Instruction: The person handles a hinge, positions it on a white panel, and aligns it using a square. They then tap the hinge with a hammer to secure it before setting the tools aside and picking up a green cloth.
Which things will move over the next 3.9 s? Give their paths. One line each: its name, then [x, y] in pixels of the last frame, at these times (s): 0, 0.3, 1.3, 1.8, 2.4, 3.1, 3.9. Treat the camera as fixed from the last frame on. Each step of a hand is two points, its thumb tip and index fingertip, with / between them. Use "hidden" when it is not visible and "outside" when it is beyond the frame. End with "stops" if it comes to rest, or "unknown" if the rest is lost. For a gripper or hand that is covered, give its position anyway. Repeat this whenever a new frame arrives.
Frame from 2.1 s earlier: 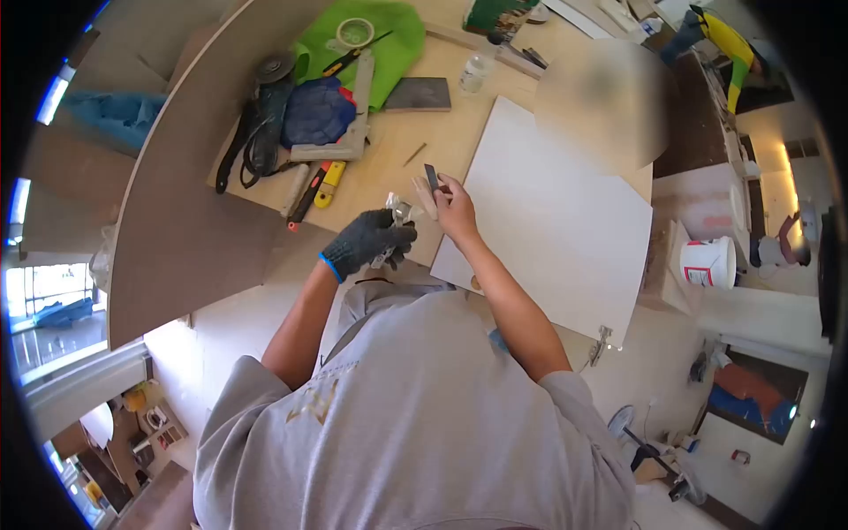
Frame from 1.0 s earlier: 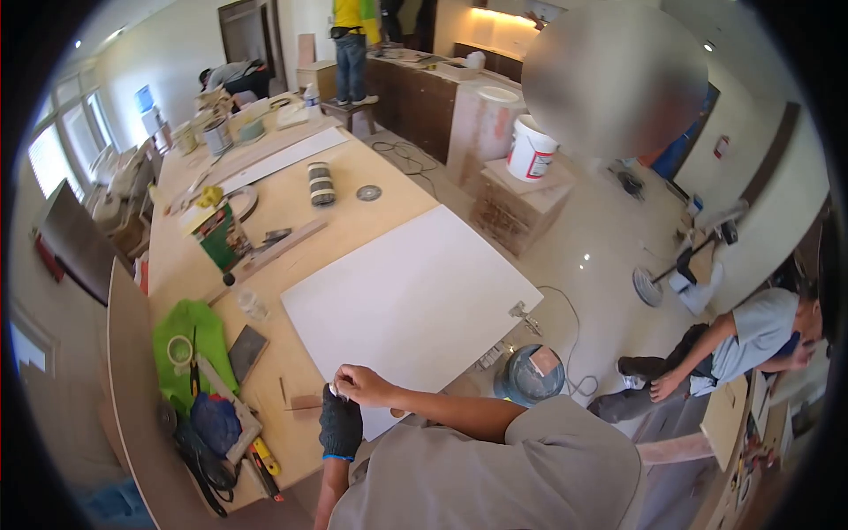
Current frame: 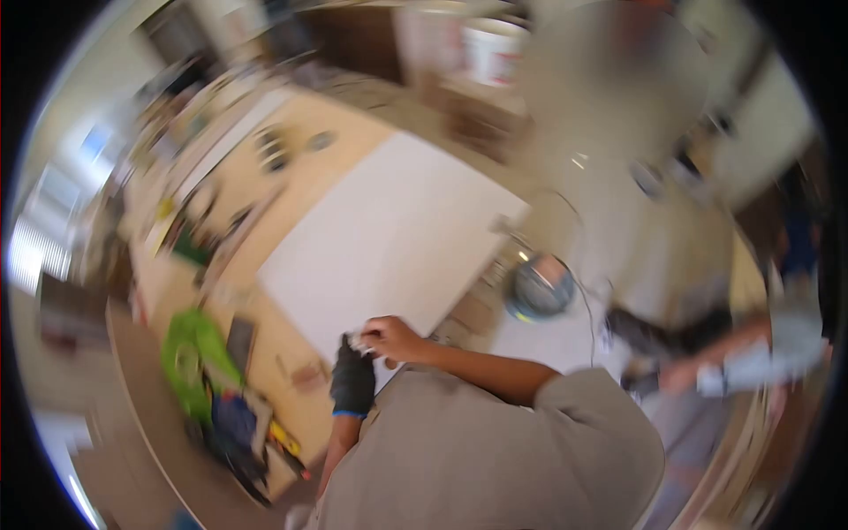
metal cabinet hinge: [358, 343] [342, 375] [300, 419] [309, 423] [327, 426] [302, 401] [296, 396]
left hand: [369, 356]/[344, 335] [353, 385]/[330, 373] [312, 415]/[305, 413] [327, 427]/[338, 432] [344, 437]/[350, 442] [318, 414]/[295, 413] [316, 409]/[285, 407]
right hand: [361, 339]/[361, 343] [344, 372]/[348, 376] [296, 423]/[301, 419] [305, 414]/[289, 415] [318, 419]/[316, 417] [295, 395]/[298, 393] [307, 393]/[305, 386]

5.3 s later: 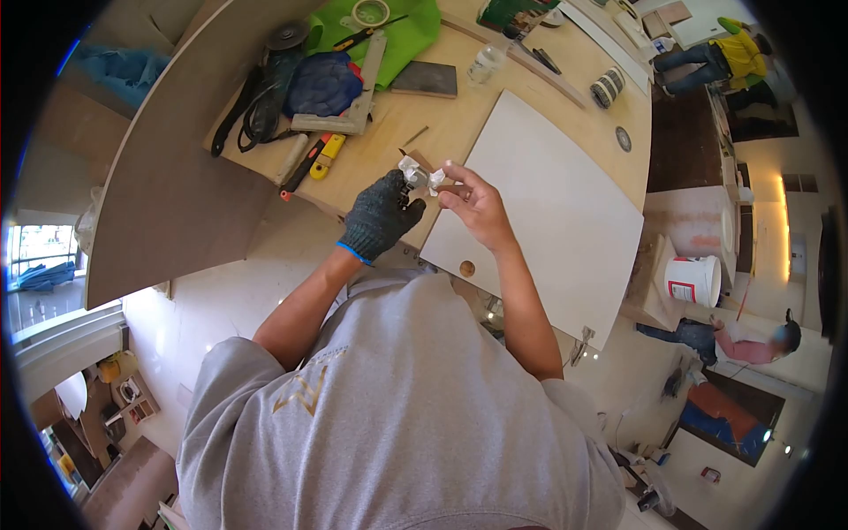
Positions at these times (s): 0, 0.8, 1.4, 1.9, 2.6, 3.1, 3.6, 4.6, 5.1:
metal cabinet hinge: [413, 176] [432, 181] [380, 171] [358, 171] [350, 191] [346, 190] [349, 221] [186, 290] [192, 343]
crumpled scrap of white tape: [437, 179] [459, 190] [453, 200] [433, 202] [432, 209] hidden hidden hidden hidden
left hand: [420, 206]/[409, 186] [437, 208]/[426, 186] [394, 196]/[378, 182] [370, 188]/[359, 184] [364, 207]/[355, 205] [361, 204]/[355, 203] [360, 238]/[355, 229] [198, 292]/[201, 289] [201, 343]/[209, 340]
right hand: [445, 191]/[443, 167] [462, 189]/[453, 188] [456, 202]/[448, 186] [433, 205]/[428, 195] [432, 206]/[426, 208] [429, 204]/[420, 206] [392, 235]/[393, 243] [228, 260]/[246, 259] [221, 277]/[230, 274]

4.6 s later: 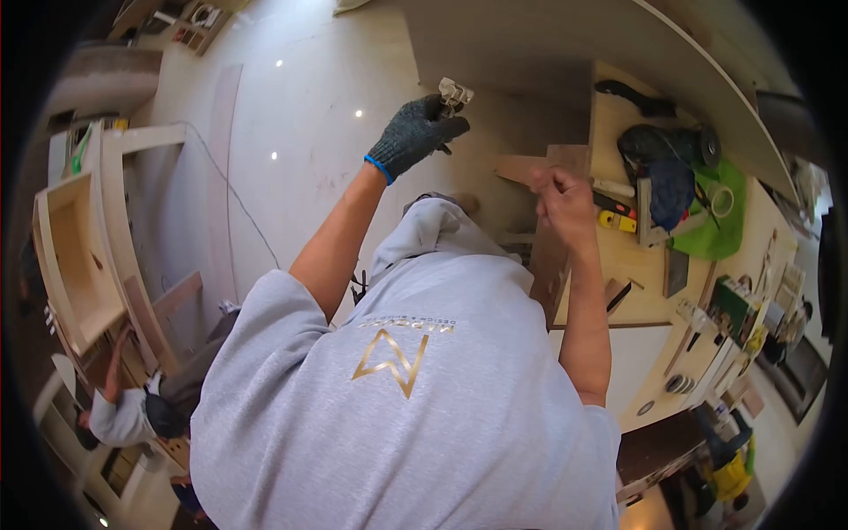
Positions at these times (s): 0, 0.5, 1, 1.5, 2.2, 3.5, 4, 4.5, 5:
metal cabinet hinge: [453, 97] [371, 117] [464, 189] [545, 395] [544, 380] [628, 374] [609, 386] [615, 385] [613, 392]
small wooden square with black blade: [616, 294] [616, 294] [616, 294] [616, 294] [616, 294] [636, 417] [623, 422] [634, 424] [632, 427]
left hand: [466, 124]/[457, 116] [386, 138]/[384, 138] [468, 220]/[462, 204] [521, 398]/[543, 390] [533, 380]/[546, 378] [612, 385]/[617, 364] [596, 390]/[604, 369] [602, 394]/[606, 367] [599, 400]/[610, 373]
right hand: [531, 173]/[535, 193] [499, 158]/[502, 166] [555, 246]/[560, 235] [535, 407]/[550, 403] [551, 381]/[553, 375] [626, 427]/[652, 412] [605, 428]/[624, 412] [609, 425]/[630, 414] [612, 429]/[623, 412]

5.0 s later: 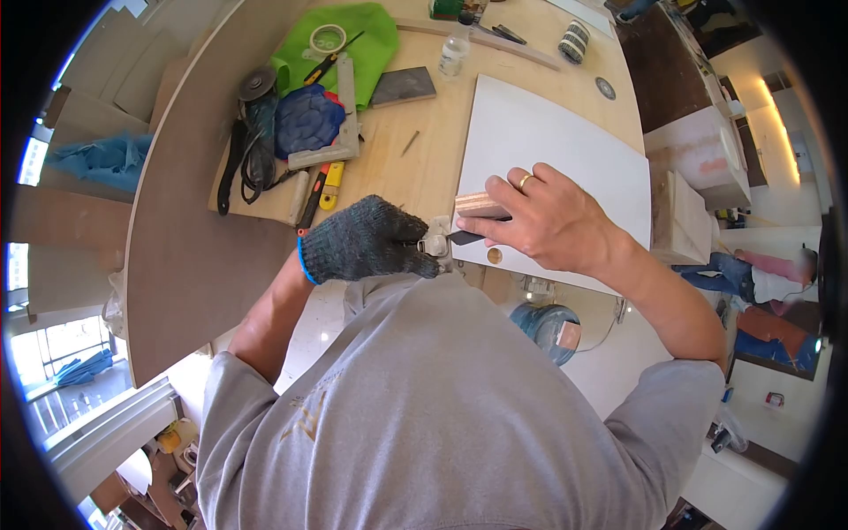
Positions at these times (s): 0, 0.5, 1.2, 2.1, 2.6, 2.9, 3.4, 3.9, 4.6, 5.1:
metal cabinet hinge: [436, 242] [429, 250] [381, 205] [427, 230] [434, 190] [436, 180] [373, 149] [421, 158] [442, 159] [425, 167]
small wooden square with black blade: [480, 215] [488, 164] [425, 167] [405, 178] stops
left hand: [429, 274]/[409, 250] [409, 276]/[403, 250] [377, 226]/[375, 211] [411, 254]/[413, 228] [422, 213]/[418, 185] [423, 203]/[422, 172] [378, 166]/[371, 154] [424, 182]/[416, 166] [430, 190]/[423, 149] [418, 185]/[414, 158]
right hand: [503, 232]/[469, 221] [508, 174]/[486, 155] [422, 174]/[427, 141] [432, 204]/[429, 197] [453, 169]/[465, 177] [439, 174]/[455, 178] [441, 194]/[449, 204] [440, 161]/[444, 159] [439, 161]/[450, 162] [435, 182]/[429, 180]

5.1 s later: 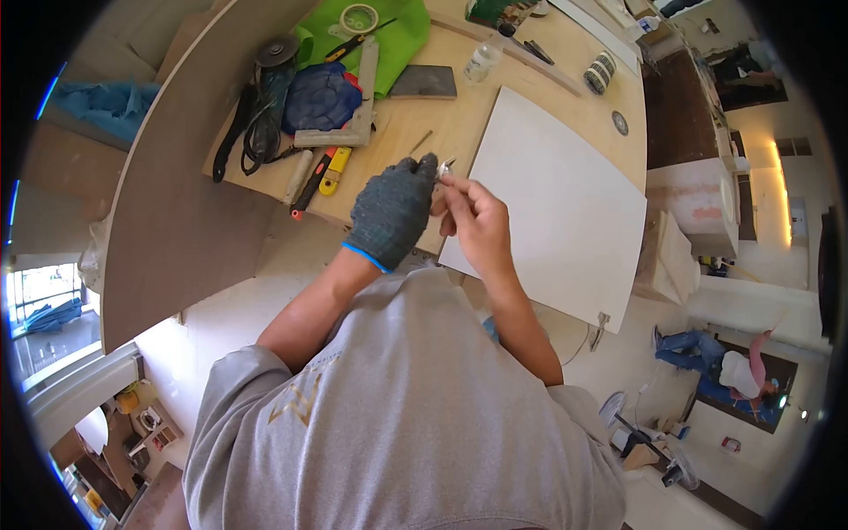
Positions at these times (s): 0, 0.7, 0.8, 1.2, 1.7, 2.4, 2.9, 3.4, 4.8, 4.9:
metal cabinet hinge: [441, 174] [451, 215] [452, 213] [428, 196] [356, 186] [350, 201] [298, 173] [299, 201] [307, 216] [312, 213]
small wooden square with black blade: [430, 187] [430, 187] [430, 187] [430, 187] [430, 187] [421, 190] [427, 168] [404, 121] [399, 106] [399, 106]
left hand: [430, 191]/[431, 161] [445, 225]/[435, 217] [439, 227]/[433, 217] [412, 211]/[411, 194] [354, 204]/[346, 192] [350, 217]/[342, 208] [301, 186]/[303, 179] [303, 210]/[307, 207] [312, 224]/[321, 225] [314, 222]/[321, 221]
right hand: [450, 192]/[443, 189] [452, 209]/[456, 204] [453, 208]/[458, 208] [460, 163]/[456, 172] [449, 183]/[437, 181] [446, 185]/[443, 179] [430, 192]/[447, 171] [414, 123]/[412, 130] [388, 154]/[387, 146] [376, 159]/[373, 149]

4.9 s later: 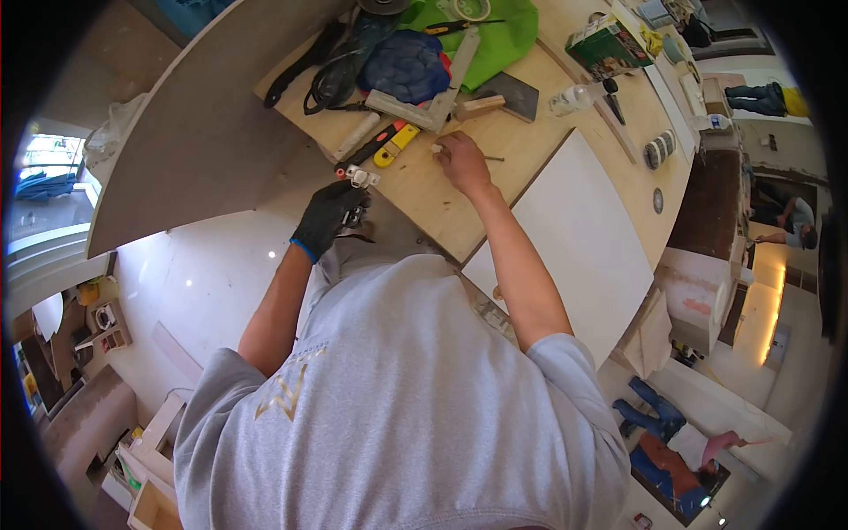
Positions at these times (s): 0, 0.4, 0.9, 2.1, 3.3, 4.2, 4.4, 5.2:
metal cabinet hinge: [360, 180] [309, 151] [410, 172] [486, 237] [510, 284] [509, 284] [509, 287] [516, 282]
left hand: [360, 190]/[366, 191] [309, 159]/[320, 157] [406, 190]/[411, 169] [469, 236]/[481, 223] [499, 279]/[510, 272] [501, 281]/[509, 273] [494, 283]/[505, 274] [492, 295]/[501, 267]
right hand: [441, 150]/[442, 140] [381, 203]/[368, 194] [431, 178]/[422, 173] [526, 236]/[487, 246] [550, 278]/[502, 286] [548, 273]/[506, 296] [549, 279]/[506, 295] [544, 276]/[513, 291]

